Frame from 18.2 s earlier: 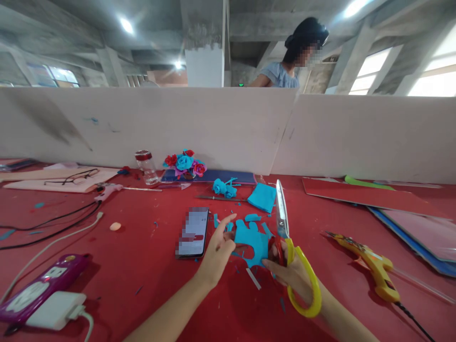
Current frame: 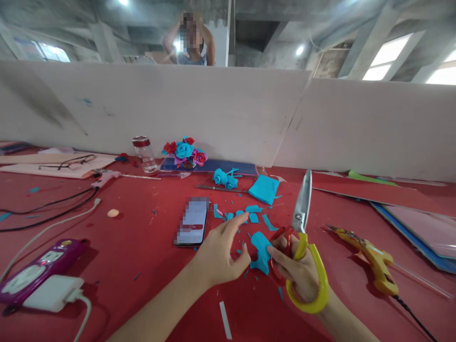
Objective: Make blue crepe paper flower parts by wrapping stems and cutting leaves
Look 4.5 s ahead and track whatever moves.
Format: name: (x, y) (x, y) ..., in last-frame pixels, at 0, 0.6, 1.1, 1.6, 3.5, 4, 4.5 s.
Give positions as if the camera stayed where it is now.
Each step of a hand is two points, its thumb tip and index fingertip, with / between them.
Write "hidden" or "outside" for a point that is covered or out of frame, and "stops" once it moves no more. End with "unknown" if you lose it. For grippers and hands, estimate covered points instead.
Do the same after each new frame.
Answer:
scissors with yellow and red handles: (299, 235) (296, 237) hidden hidden hidden hidden (273, 270)
small squarish blue crepe paper piece: (261, 247) (260, 257) (246, 219) (223, 203) (217, 197) (229, 203) (238, 211)
left hand: (246, 245)/(253, 217) (256, 262)/(262, 245) (246, 223)/(241, 226) (225, 206)/(221, 212) (222, 201)/(219, 203) (232, 205)/(228, 214) (239, 211)/(234, 221)

